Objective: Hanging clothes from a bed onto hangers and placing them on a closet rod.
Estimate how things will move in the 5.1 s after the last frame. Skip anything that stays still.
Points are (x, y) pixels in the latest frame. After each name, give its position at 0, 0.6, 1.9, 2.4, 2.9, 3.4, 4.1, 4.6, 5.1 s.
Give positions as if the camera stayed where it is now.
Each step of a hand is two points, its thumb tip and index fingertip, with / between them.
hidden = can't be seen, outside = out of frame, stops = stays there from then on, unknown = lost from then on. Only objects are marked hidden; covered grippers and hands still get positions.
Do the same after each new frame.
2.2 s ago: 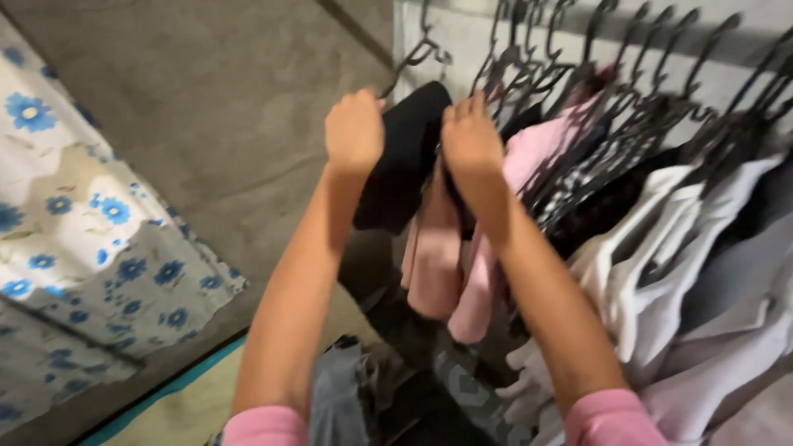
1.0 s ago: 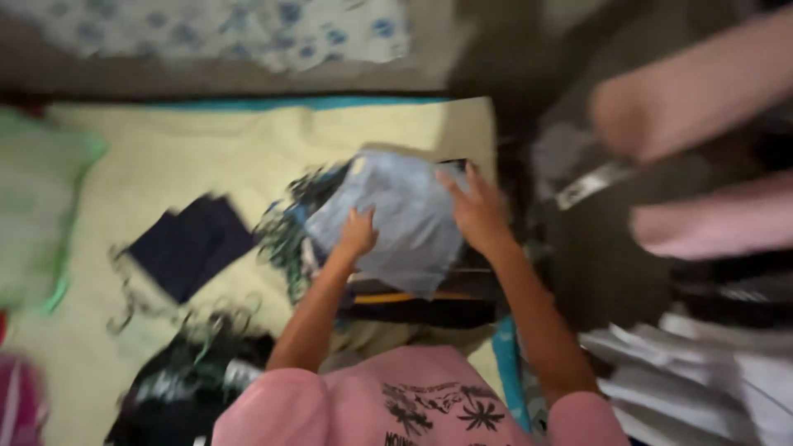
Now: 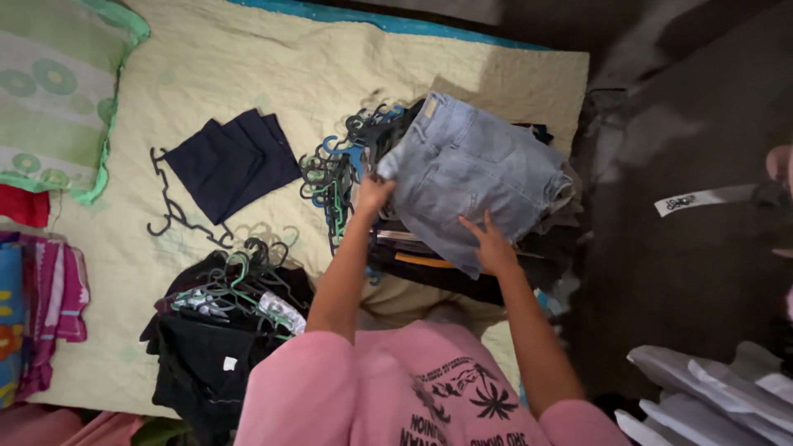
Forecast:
light blue denim shorts on hanger: (473, 180) (477, 181) (409, 195) (420, 188) (415, 193) (447, 151) (512, 190) (588, 151) (563, 173)
left hand: (393, 183)/(378, 177) (445, 264)/(454, 238) (313, 147)/(301, 174) (323, 137)/(321, 119) (306, 128)/(304, 116) (301, 148)/(297, 120) (466, 229)/(485, 197) (531, 232)/(555, 187) (503, 216)/(498, 173)
right hand: (476, 250)/(458, 215) (460, 197)/(469, 176) (540, 157)/(532, 131) (532, 162)/(533, 135) (521, 170)/(524, 148) (555, 154)/(570, 132) (584, 143)/(579, 128) (579, 154)/(598, 134) (576, 152)/(600, 131)

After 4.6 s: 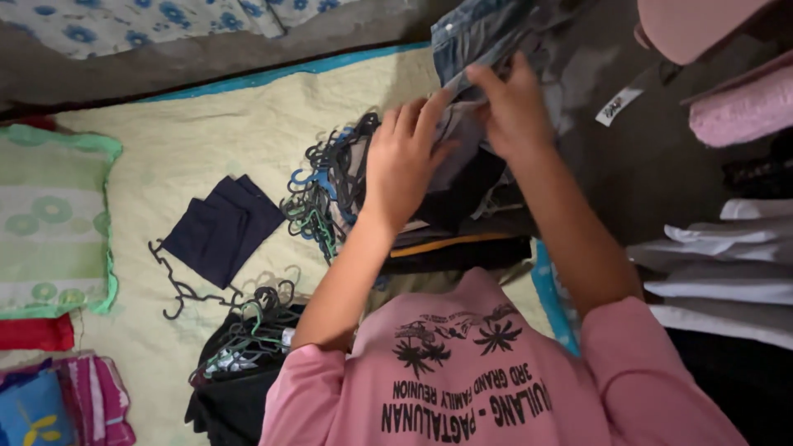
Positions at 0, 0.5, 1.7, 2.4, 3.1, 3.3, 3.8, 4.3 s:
light blue denim shorts on hanger: (477, 68) (466, 93) (475, 14) outside outside outside outside hidden
black shorts on hanger: (465, 192) (465, 192) (465, 192) (465, 192) (465, 192) (465, 192) (465, 192) (389, 149)
left hand: (453, 142)/(444, 90) (424, 136)/(400, 98) outside outside outside outside (369, 225)/(363, 206) (340, 208)/(332, 204)

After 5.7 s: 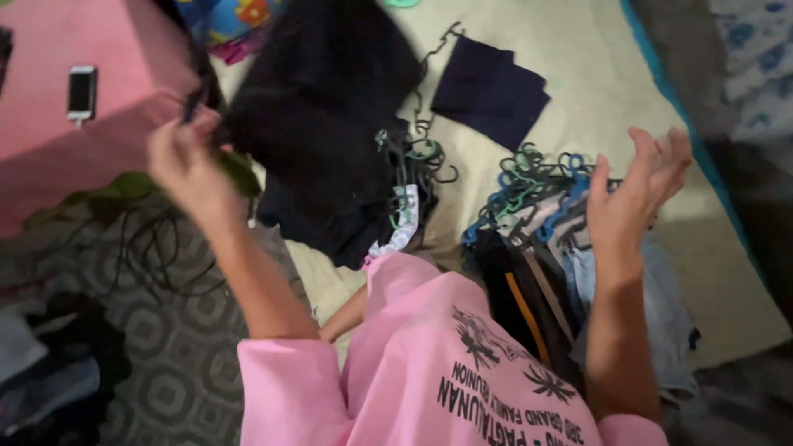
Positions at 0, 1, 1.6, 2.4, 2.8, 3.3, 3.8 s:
black shorts on hanger: (322, 93) (357, 180) (357, 180) (357, 180) (357, 180) (357, 180) hidden
pale gray-blue denim shorts on hanger: (650, 310) (650, 310) (652, 309) (659, 315) (734, 358) (760, 393) (758, 439)
dark blue denim shorts on hanger: hidden hidden hidden hidden hidden (656, 314) (635, 314)
left hand: (195, 126)/(197, 119) (459, 225)/(464, 208) (526, 248)/(534, 233) (557, 252)/(557, 244) (575, 348)/(582, 331) (567, 296)/(557, 291) (555, 279)/(551, 274)
right hand: (600, 168)/(629, 143) (572, 261)/(586, 243) (538, 353)/(568, 336) (563, 346)/(581, 341) (612, 304)/(615, 301) (700, 377)/(696, 362) (672, 424)/(685, 408)

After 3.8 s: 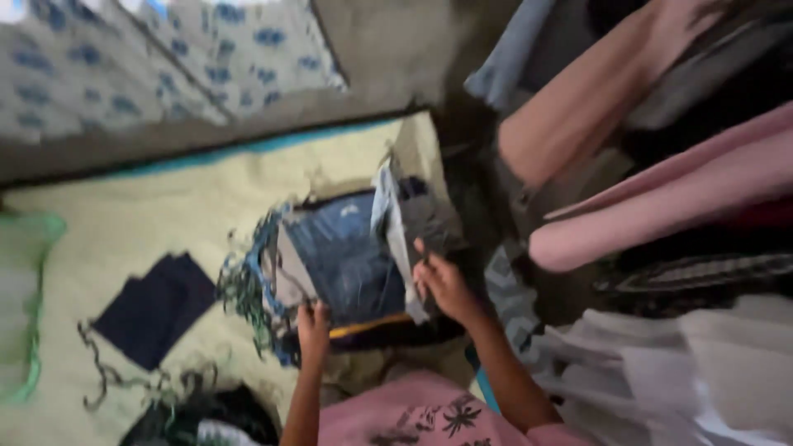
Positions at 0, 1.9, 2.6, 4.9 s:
pale gray-blue denim shorts on hanger: (399, 242) outside outside hidden
dark blue denim shorts on hanger: (344, 260) (330, 171) outside outside
left hand: (319, 306)/(318, 304) (271, 150)/(275, 174) outside (536, 161)/(551, 134)
right hand: (421, 269)/(414, 251) outside outside outside

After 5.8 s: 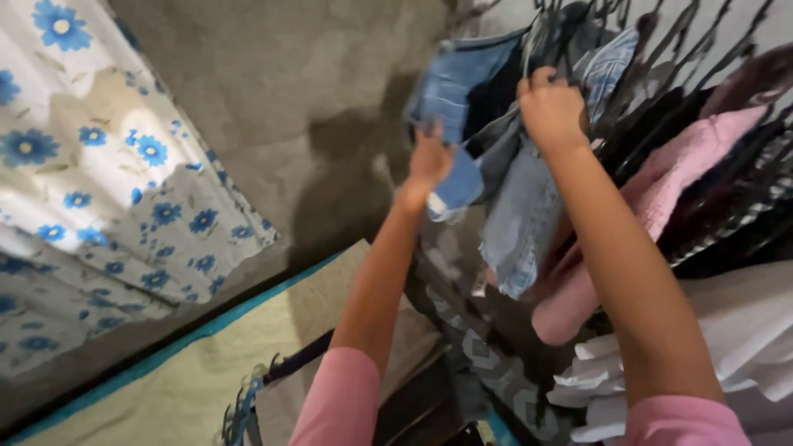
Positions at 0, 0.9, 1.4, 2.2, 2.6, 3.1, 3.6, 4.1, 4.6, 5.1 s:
light blue denim shorts on hanger: (527, 211) (524, 343) stops
pale gray-blue denim shorts on hanger: (498, 155) (467, 166) stops
dark blue denim shorts on hanger: (452, 118) (436, 115) (422, 157) stops
left hand: (454, 147)/(436, 114) (453, 167)/(448, 139) (432, 267)/(431, 256) outside outside outside outside outside outside outside
right hand: (531, 94)/(533, 83) (481, 100)/(482, 88) (450, 231)/(444, 226) (339, 445)/(319, 445) outside outside outside outside/(307, 424) outside/(309, 428) outside/(311, 435)

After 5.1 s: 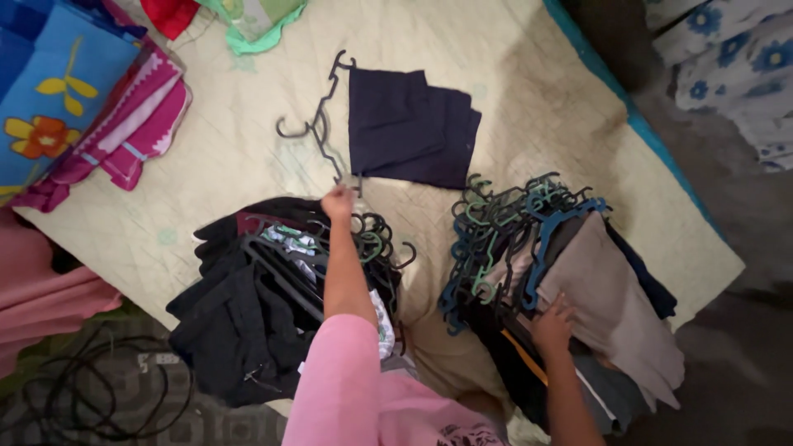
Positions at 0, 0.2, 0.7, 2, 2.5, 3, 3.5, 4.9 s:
navy garment on hanger: (411, 126) (405, 125) (500, 126) outside outside outside outside outside
left hand: (352, 182)/(344, 178) (343, 188)/(339, 178) (460, 194)/(466, 196) outside outside outside outside outside
right hand: (536, 313)/(565, 291) (532, 310)/(560, 289) (521, 297)/(545, 278) outside outside outside outside outside

